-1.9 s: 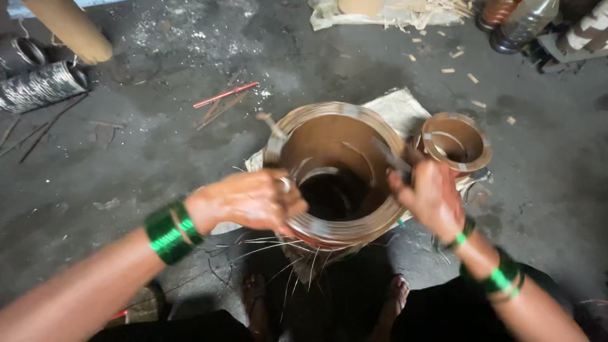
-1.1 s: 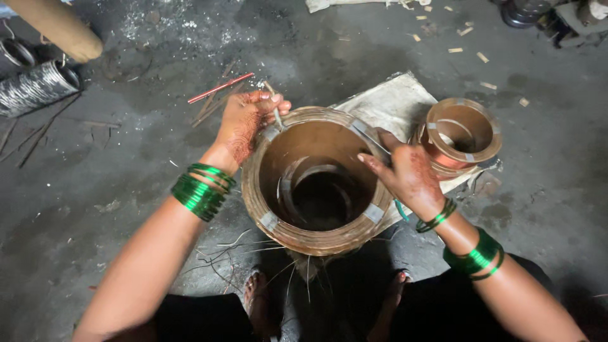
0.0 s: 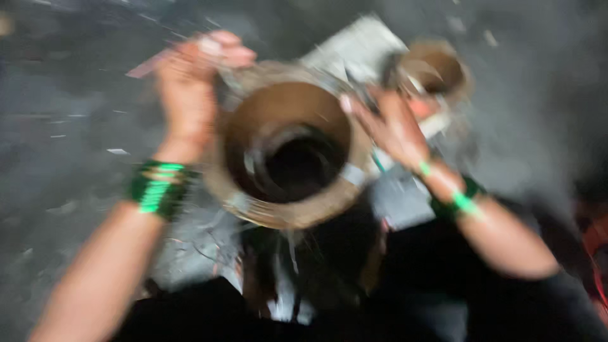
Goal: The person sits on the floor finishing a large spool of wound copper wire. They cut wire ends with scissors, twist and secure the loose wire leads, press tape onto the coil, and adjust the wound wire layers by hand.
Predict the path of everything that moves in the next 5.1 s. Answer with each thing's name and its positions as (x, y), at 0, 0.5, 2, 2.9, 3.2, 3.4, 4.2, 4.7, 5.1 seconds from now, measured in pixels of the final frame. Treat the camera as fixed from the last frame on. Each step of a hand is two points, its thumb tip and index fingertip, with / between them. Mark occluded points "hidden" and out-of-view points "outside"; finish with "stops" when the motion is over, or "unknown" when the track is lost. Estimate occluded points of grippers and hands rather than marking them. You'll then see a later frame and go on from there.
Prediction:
large copper wire coil on a cardboard core: (288, 147) (282, 155) (292, 145) (290, 147) (289, 147) (288, 146) (300, 142) (300, 141) (312, 136)
teal-handled pliers: (378, 161) (378, 161) (176, 62) (180, 68) (193, 56) (180, 60) (304, 43) (301, 61) (305, 67)
short paper-wrapped wire end: (217, 59) hidden hidden (235, 41) (229, 33) (207, 19) outside hidden hidden
left hand: (210, 43)/(232, 49) (238, 87)/(247, 85) (255, 70)/(246, 76) (251, 62)/(254, 63) (248, 57)/(251, 56) (250, 63)/(252, 58) outside (248, 62)/(242, 59) (229, 60)/(221, 68)
right hand: (344, 106)/(355, 97) (346, 164)/(357, 169) (285, 53)/(241, 28) (278, 56)/(260, 37) (273, 55)/(279, 47) (280, 40)/(265, 17) (326, 54)/(340, 59) (346, 48)/(352, 60) (342, 54)/(354, 59)

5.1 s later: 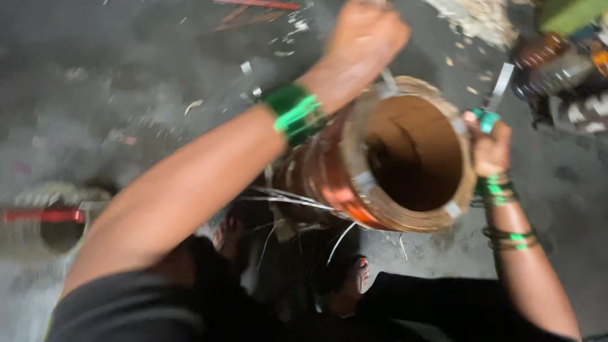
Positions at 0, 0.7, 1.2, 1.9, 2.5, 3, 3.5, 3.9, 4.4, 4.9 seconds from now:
teal-handled pliers: (492, 109) (459, 102) (457, 147) (465, 154) (468, 159) (472, 162) (471, 165) (473, 164) (475, 168) (476, 169)
left hand: (395, 58)/(384, 60) (421, 251)/(405, 208) (365, 240)/(381, 199) (426, 209)/(422, 204) (422, 217)/(421, 210) (434, 221)/(418, 215) (429, 213)/(427, 214) (424, 217)/(420, 216) (434, 216)/(429, 212) (431, 217)/(428, 213)
right hand: (466, 110)/(468, 119) (445, 114)/(443, 116) (440, 161)/(461, 159) (444, 165)/(468, 168) (447, 172)/(473, 171) (449, 173)/(473, 165) (449, 174)/(472, 166) (450, 174)/(474, 166) (451, 176)/(474, 173) (451, 178)/(475, 161)

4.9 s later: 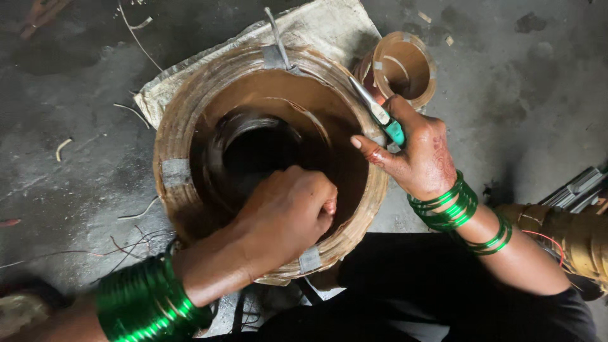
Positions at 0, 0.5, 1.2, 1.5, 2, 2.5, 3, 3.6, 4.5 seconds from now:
large copper wire coil on a cardboard core: (272, 161) (278, 155) (306, 185) (253, 155) (233, 158) (228, 175) (230, 179) (222, 174) (215, 189)
teal-handled pliers: (382, 115) (359, 88) (392, 151) (373, 146) (368, 151) (364, 165) (366, 165) (367, 166) (378, 197)
left hand: (336, 214)/(332, 208) (199, 126)/(208, 58) (239, 180)/(297, 148) (271, 209)/(260, 215) (258, 200)/(249, 206) (260, 204)/(258, 201) (269, 209)/(267, 204) (268, 203)/(263, 198) (266, 189)/(274, 183)
right hand: (354, 140)/(378, 103) (350, 134)/(369, 109) (371, 158)/(376, 136) (344, 149)/(355, 136) (345, 145)/(351, 150) (353, 152)/(353, 157) (356, 152)/(357, 155) (356, 153)/(353, 159) (369, 186)/(361, 182)

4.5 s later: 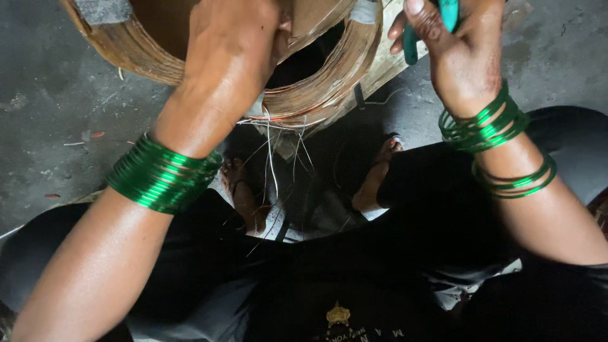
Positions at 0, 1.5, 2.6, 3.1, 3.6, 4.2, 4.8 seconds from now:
large copper wire coil on a cardboard core: (204, 28) (178, 29) outside outside outside outside outside
teal-handled pliers: (429, 21) (415, 50) hidden hidden outside outside outside
left hand: (272, 37)/(279, 22) (270, 49)/(273, 42) (295, 39)/(294, 8) (294, 64)/(297, 49) (298, 6)/outside outside outside
right hand: (413, 0)/(403, 1) (398, 34)/(382, 37) unknown

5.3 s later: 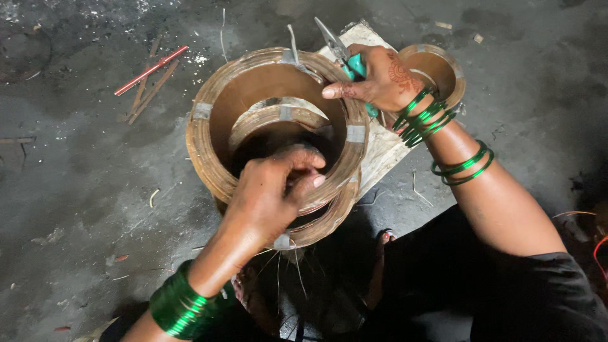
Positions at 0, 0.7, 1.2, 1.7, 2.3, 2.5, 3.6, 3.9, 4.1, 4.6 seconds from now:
large copper wire coil on a cardboard core: (277, 131) (276, 131) (275, 131) (278, 130) (277, 130) (271, 146) (276, 152) (274, 150) (271, 150) (267, 148)
teal-handled pliers: (348, 60) (341, 57) (346, 64) (350, 63) (346, 70) (362, 111) (372, 123) (369, 123) (367, 121) (361, 112)
left hand: (318, 181)/(317, 165) (320, 179)/(322, 163) (313, 181)/(314, 169) (322, 183)/(311, 171) (334, 202)/(308, 172) (308, 228)/(274, 210) (339, 129)/(342, 128) (338, 123)/(337, 124) stops
right hand: (327, 95)/(342, 77) (326, 83)/(344, 62) (326, 96)/(352, 76) (331, 90)/(364, 86) (332, 79)/(346, 94) (342, 116)/(354, 116) (363, 127)/(357, 125) (360, 126)/(363, 127) (358, 123)/(360, 127) (348, 119)/(359, 113)

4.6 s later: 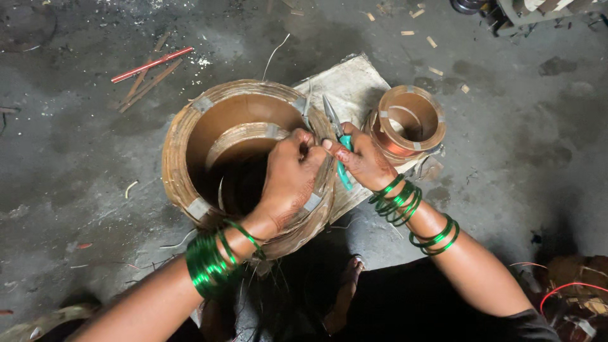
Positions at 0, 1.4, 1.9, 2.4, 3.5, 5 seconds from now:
teal-handled pliers: (341, 141) (340, 197) stops
thin piece of wire: hidden (348, 148) (359, 139) (350, 163) hidden (340, 143)
left hand: (318, 148)/(313, 148) (294, 233)/(262, 219) (291, 234)/(263, 218) (293, 231)/(266, 217) (341, 191)/(351, 188) (317, 167)/(322, 159)
right hand: (326, 145)/(339, 141) (361, 178)/(343, 171) (362, 145)/(360, 148) (363, 173)/(359, 181) (339, 184)/(327, 180) (337, 178)/(351, 171)

